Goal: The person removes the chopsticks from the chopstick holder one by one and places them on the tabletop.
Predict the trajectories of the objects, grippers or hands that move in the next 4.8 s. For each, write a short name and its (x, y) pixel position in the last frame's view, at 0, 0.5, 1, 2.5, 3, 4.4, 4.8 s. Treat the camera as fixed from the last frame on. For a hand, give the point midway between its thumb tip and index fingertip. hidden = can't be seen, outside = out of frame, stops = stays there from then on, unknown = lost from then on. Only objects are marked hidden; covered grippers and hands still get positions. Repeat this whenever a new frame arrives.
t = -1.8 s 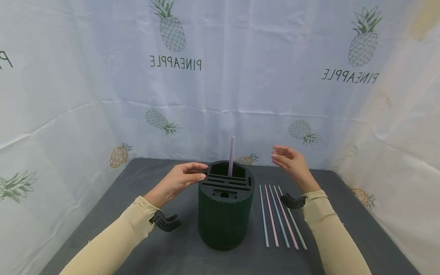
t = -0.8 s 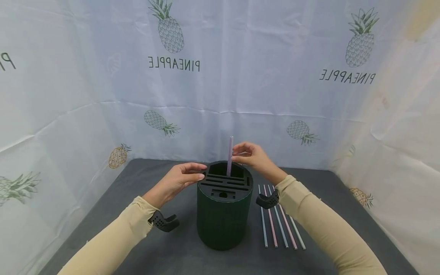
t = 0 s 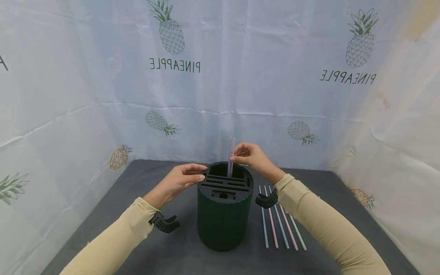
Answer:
pale green chopstick: (232, 162) (240, 154) (275, 130) (303, 208) (298, 216) stops
right hand: (232, 158) (247, 133) (294, 106) (299, 188) (291, 198) (290, 184) (286, 146)

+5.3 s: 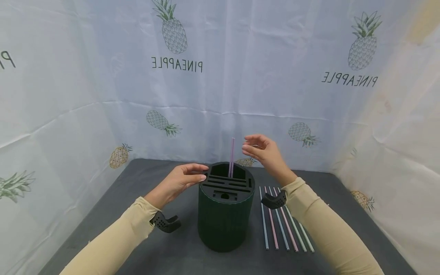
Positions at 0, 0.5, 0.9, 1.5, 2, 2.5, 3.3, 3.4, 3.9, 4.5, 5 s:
purple chopstick: (232, 159) (233, 159) (234, 159) (265, 136) (309, 139) (311, 191) (307, 217) (306, 218) (304, 219) stops
right hand: (245, 144) (232, 154) (234, 155) (278, 112) (326, 112) (311, 165) (301, 195) (300, 196) (297, 200) (297, 201) (297, 194)

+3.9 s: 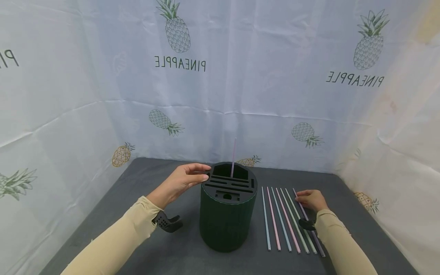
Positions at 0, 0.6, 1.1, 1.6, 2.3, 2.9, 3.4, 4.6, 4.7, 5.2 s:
purple chopstick: (234, 160) (234, 160) (234, 160) (234, 160) (234, 160) (233, 159) (234, 159) (313, 136) (316, 147) (325, 204)
right hand: (300, 200) (299, 202) (300, 194) (292, 154) (250, 146) (234, 155) (234, 157) (325, 116) (327, 127) (323, 178)

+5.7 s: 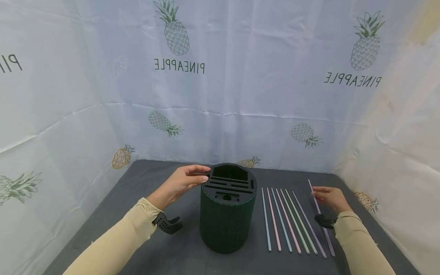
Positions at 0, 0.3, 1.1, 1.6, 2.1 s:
purple chopstick: (321, 216) (318, 220) (315, 223) stops
right hand: (315, 195) (311, 199) (306, 204) stops

